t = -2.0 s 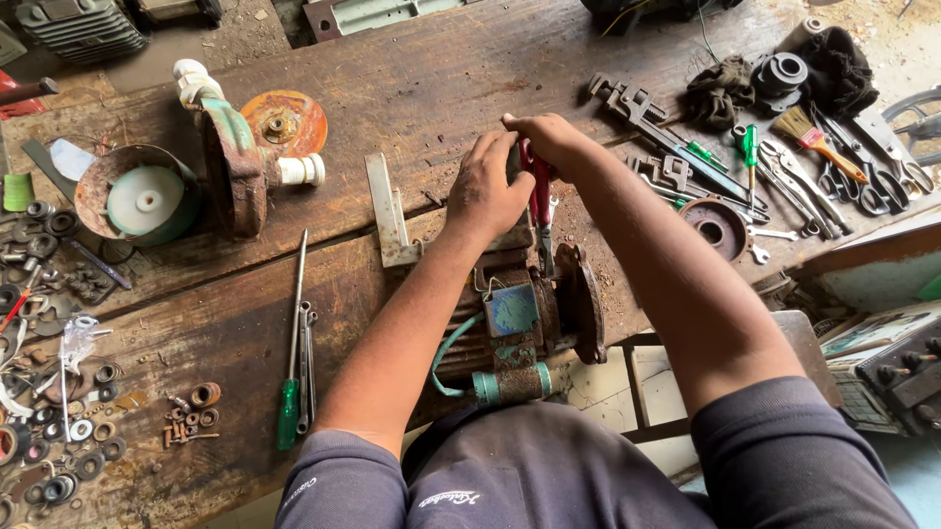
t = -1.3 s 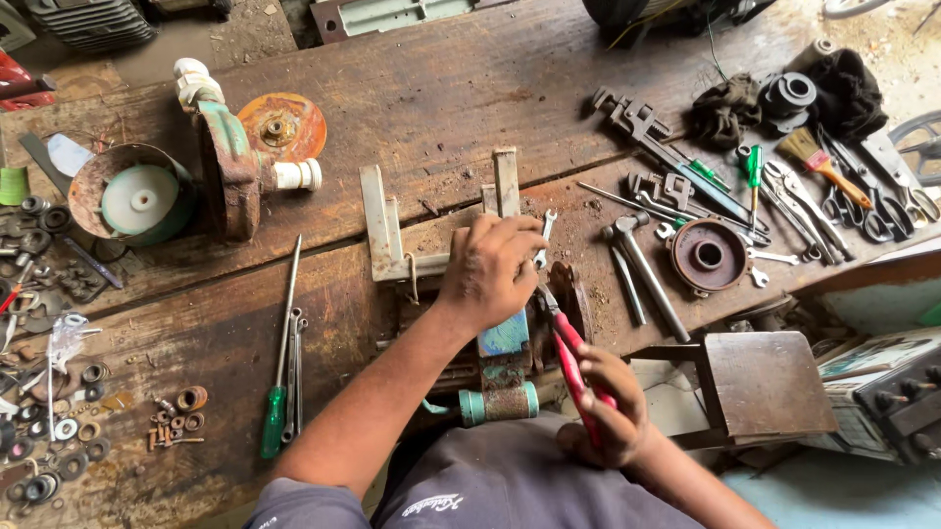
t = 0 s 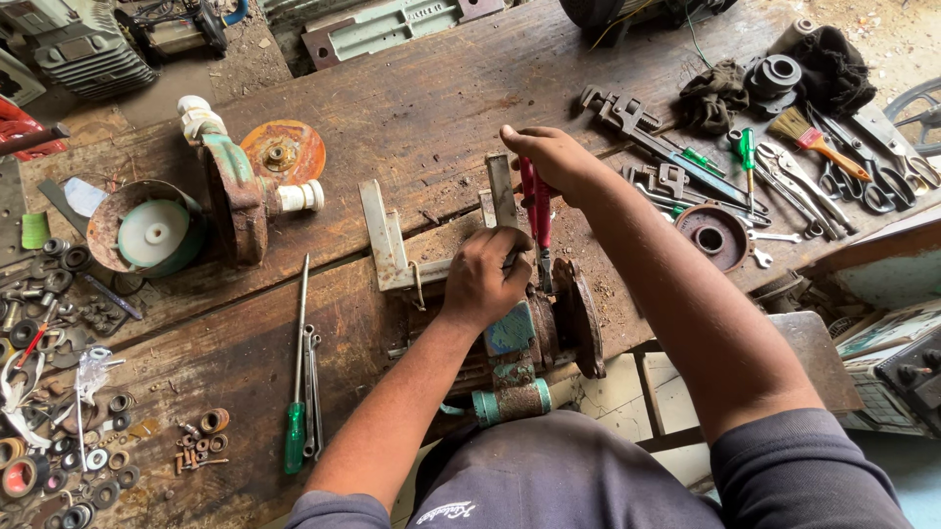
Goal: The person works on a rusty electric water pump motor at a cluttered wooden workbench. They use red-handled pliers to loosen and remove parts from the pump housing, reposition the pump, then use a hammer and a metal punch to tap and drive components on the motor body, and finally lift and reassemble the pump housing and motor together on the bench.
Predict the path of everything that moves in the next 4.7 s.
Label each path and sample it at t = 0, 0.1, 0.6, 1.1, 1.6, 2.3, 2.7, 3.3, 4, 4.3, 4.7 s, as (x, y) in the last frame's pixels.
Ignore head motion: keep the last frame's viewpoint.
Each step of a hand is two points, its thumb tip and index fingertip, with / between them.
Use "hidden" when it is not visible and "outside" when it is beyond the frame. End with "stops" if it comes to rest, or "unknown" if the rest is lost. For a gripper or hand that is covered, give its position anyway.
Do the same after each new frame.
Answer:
red-handled pliers: (540, 220) (540, 222) (542, 221) (543, 230) (602, 348) (761, 383) (776, 370) (688, 272) (611, 272) (599, 279) (599, 279)
rusty pump motor: (497, 332) (497, 334) (495, 331) (496, 334) (492, 335) (464, 323) (456, 329) (458, 326) (470, 325) (467, 320) (473, 313)
left hand: (519, 256)/(524, 248) (519, 255)/(523, 247) (524, 255)/(531, 246) (520, 250)/(515, 241) (536, 274)/(537, 264) (511, 286)/(510, 282) (503, 278)/(505, 274) (500, 277)/(502, 273) (501, 278)/(503, 279) (507, 269)/(511, 267) (512, 264)/(514, 262)
right hand: (504, 129)/(509, 141) (507, 128)/(511, 140) (519, 130)/(517, 131) (512, 156)/(512, 142) (608, 388)/(638, 360) (756, 373)/(757, 317) (760, 380)/(747, 331) (699, 241)/(696, 213) (621, 335)/(624, 311) (636, 359)/(638, 335) (631, 358)/(637, 335)

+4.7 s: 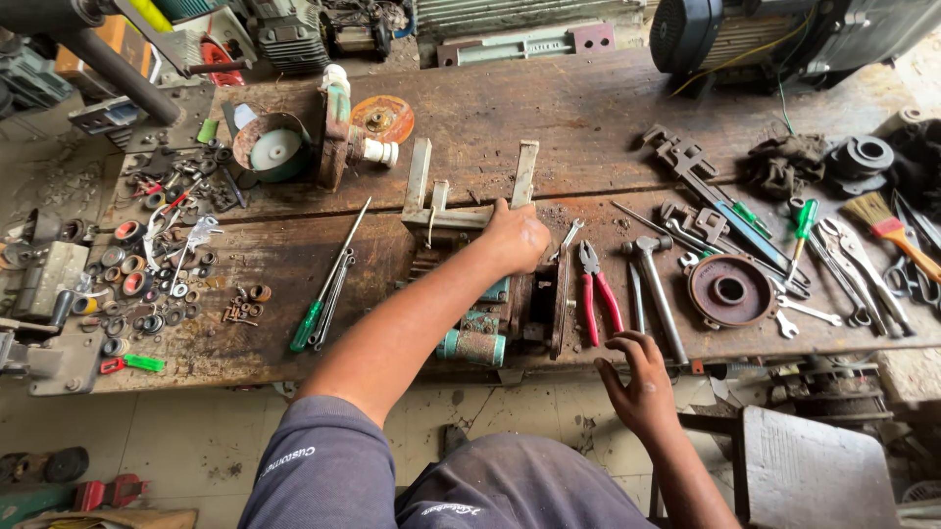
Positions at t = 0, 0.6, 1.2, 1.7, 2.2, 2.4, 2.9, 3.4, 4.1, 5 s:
small rusty bolt: hidden hidden (368, 293) (301, 292) (256, 291) (242, 291) (242, 291) hidden hidden hidden
left hand: (524, 252)/(527, 251) (540, 251)/(546, 243) (356, 290)/(369, 282) (221, 334)/(216, 337) (235, 306)/(237, 307) (225, 310)/(230, 310) (277, 358)/(267, 372) (339, 378)/(341, 358) (406, 329)/(434, 329) (427, 324)/(453, 323)
right hand: (599, 363)/(611, 343) (603, 375)/(612, 355) (540, 376)/(541, 350) (322, 408)/(319, 387) (322, 402)/(323, 380) (332, 400)/(335, 379) (342, 405)/(351, 386) (432, 390)/(435, 363) (563, 355)/(581, 288) (541, 350)/(565, 302)

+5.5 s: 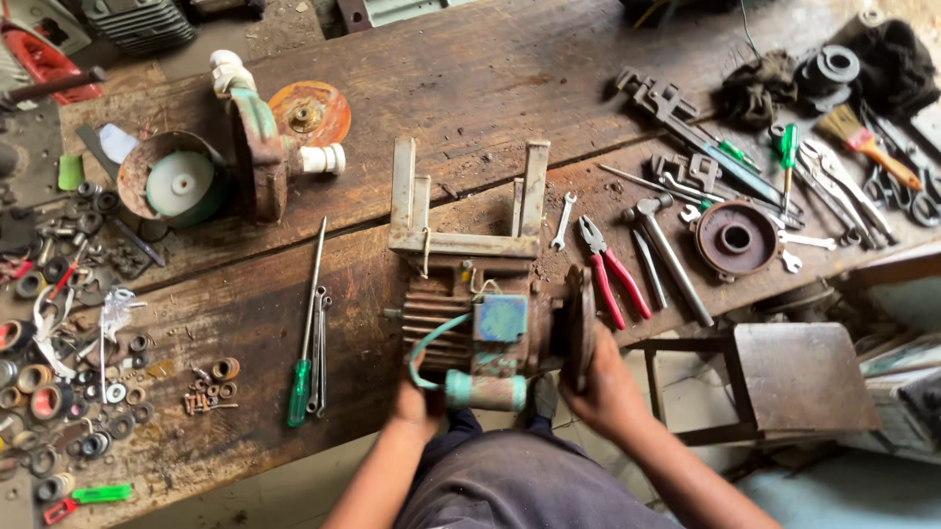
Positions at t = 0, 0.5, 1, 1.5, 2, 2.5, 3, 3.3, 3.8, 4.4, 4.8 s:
rusty pump motor: (478, 323) (442, 335) (441, 329) (433, 363) (425, 364) (400, 306) (414, 241) (437, 194) (439, 165) (451, 141) (465, 163)
left hand: (419, 349)/(445, 339) (363, 333)/(405, 332) (367, 328)/(406, 322) (370, 385)/(405, 369) (342, 376)/(385, 364) (307, 358)/(353, 342) (257, 263)/(365, 270) (355, 232)/(298, 173) (476, 125)/(399, 33) (469, 86)/(410, 2) (470, 132)/(461, 41)
right hand: (562, 377)/(581, 323) (533, 443)/(564, 353) (503, 418)/(544, 336) (533, 427)/(543, 332) (521, 433)/(527, 335) (504, 376)/(538, 298) (543, 212)/(559, 216) (566, 144)/(540, 170) (559, 97)/(576, 100) (574, 79)/(541, 76) (570, 194)/(559, 199)

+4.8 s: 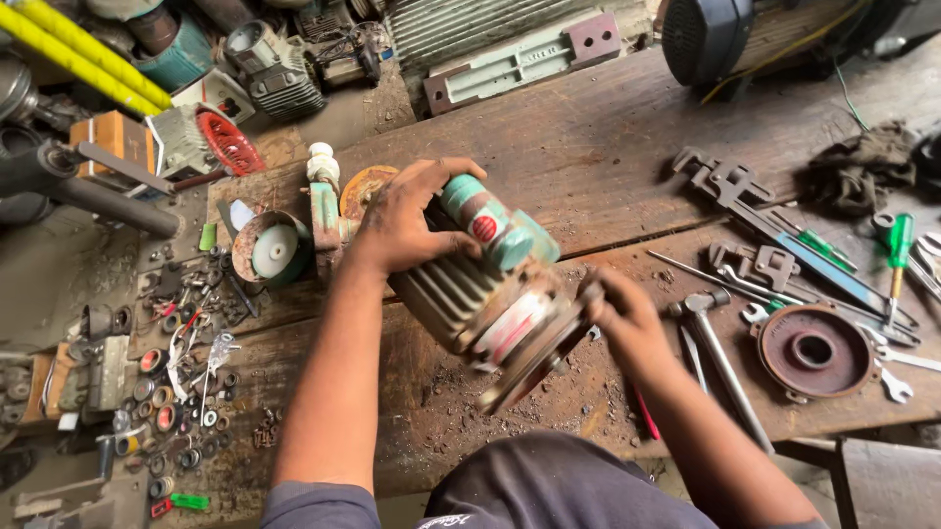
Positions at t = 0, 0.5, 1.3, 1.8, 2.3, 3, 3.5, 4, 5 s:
rusty pump motor: (473, 282) (430, 344) (446, 323) (444, 353) (470, 365) (461, 376) stops
steel punch: (692, 357) (692, 357) (692, 357) (692, 357) (692, 357) (693, 360) (713, 383) (833, 525) (364, 370)
ball-peen hammer: (723, 364) (723, 364) (723, 364) (723, 364) (723, 364) (723, 364) (723, 364) (723, 364) (712, 321)
left hand: (480, 254)/(475, 174) (459, 329)/(498, 258) (390, 266)/(397, 240) (367, 311)/(378, 282) (397, 315)/(415, 284) (362, 399)/(362, 374) outside outside/(804, 522) (350, 360)/(361, 352)
right hand: (588, 309)/(585, 305) (524, 433)/(530, 420) (533, 424)/(541, 402) (554, 420)/(555, 399) (571, 471)/(572, 450) (693, 408)/(698, 375) (747, 380)/(723, 373) outside/(824, 453) (714, 353)/(724, 342)

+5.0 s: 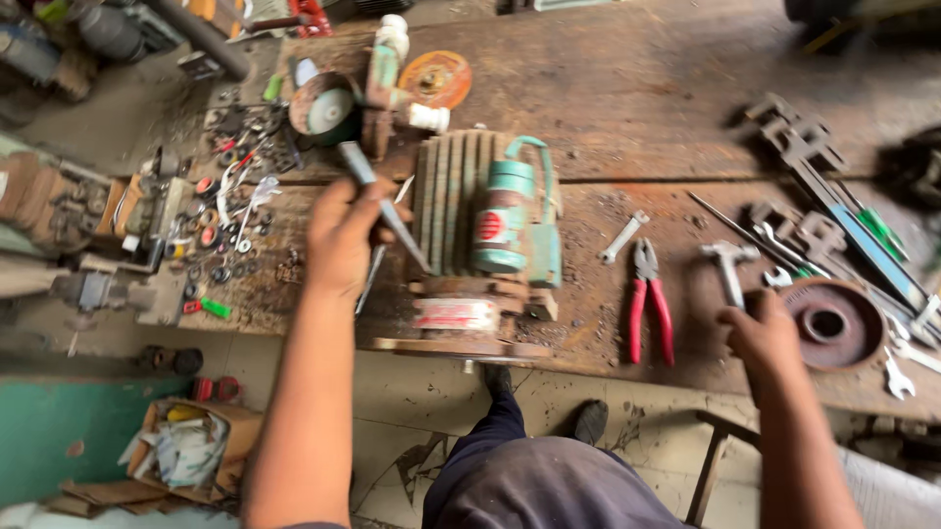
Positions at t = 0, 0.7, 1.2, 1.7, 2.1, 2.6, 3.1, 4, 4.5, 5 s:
rusty pump motor: (468, 229) (484, 228) (486, 226) (489, 229) (484, 228) (484, 230) (482, 225) stops
steel punch: (384, 206) (419, 206) (430, 205) (436, 201) (429, 201) (427, 200) (417, 200) (416, 200) (404, 198) (412, 199)
ball-peen hammer: (734, 285) (682, 109) (607, 103) outside (593, 60) (585, 52) (579, 7) outside (571, 21) (614, 8)
left hand: (373, 190)/(385, 189) (436, 197)/(449, 194) (448, 206)/(473, 187) (456, 210)/(468, 197) (449, 211)/(466, 187) (447, 216)/(465, 198) (438, 215)/(456, 213) (433, 207)/(456, 208) (423, 207)/(447, 213) (432, 209)/(452, 213)
right hand: (723, 314)/(737, 308) (688, 162)/(680, 139) (595, 148)/(618, 104) outside/(587, 20) (593, 50)/(609, 74) (596, 70)/(608, 70) (577, 14)/(603, 44) outside (571, 68)/(577, 33) (620, 52)/(647, 35)

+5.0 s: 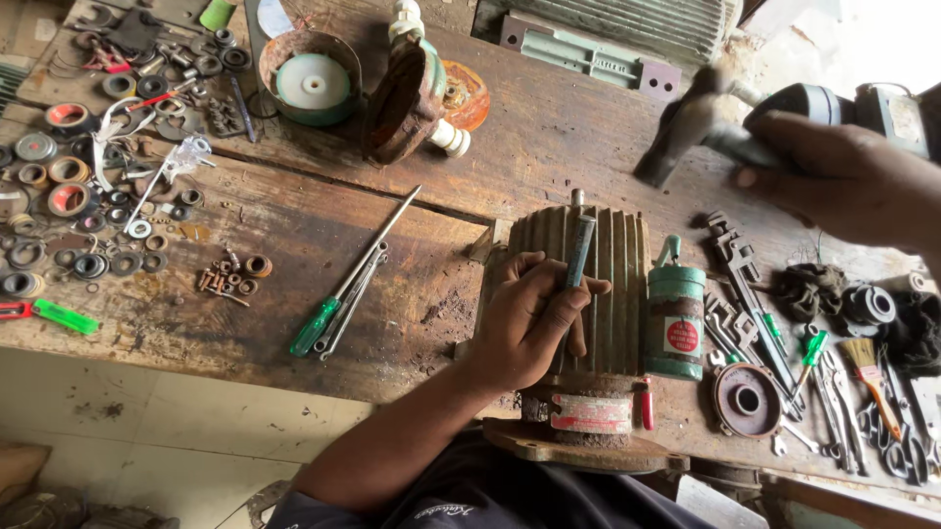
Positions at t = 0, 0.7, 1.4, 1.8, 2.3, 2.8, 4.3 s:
steel punch: (572, 287) (567, 279) (563, 285) (562, 289) (560, 290) (556, 301) (561, 285)
ball-peen hammer: (726, 141) (666, 117) (627, 158) (630, 164) (709, 52) (545, 199) (614, 153)
right hand: (735, 185)/(745, 175) (693, 146)/(685, 149) (654, 179)/(673, 192) (667, 174)/(671, 177) (732, 97)/(714, 127) (568, 239)/(568, 213) (663, 146)/(655, 144)

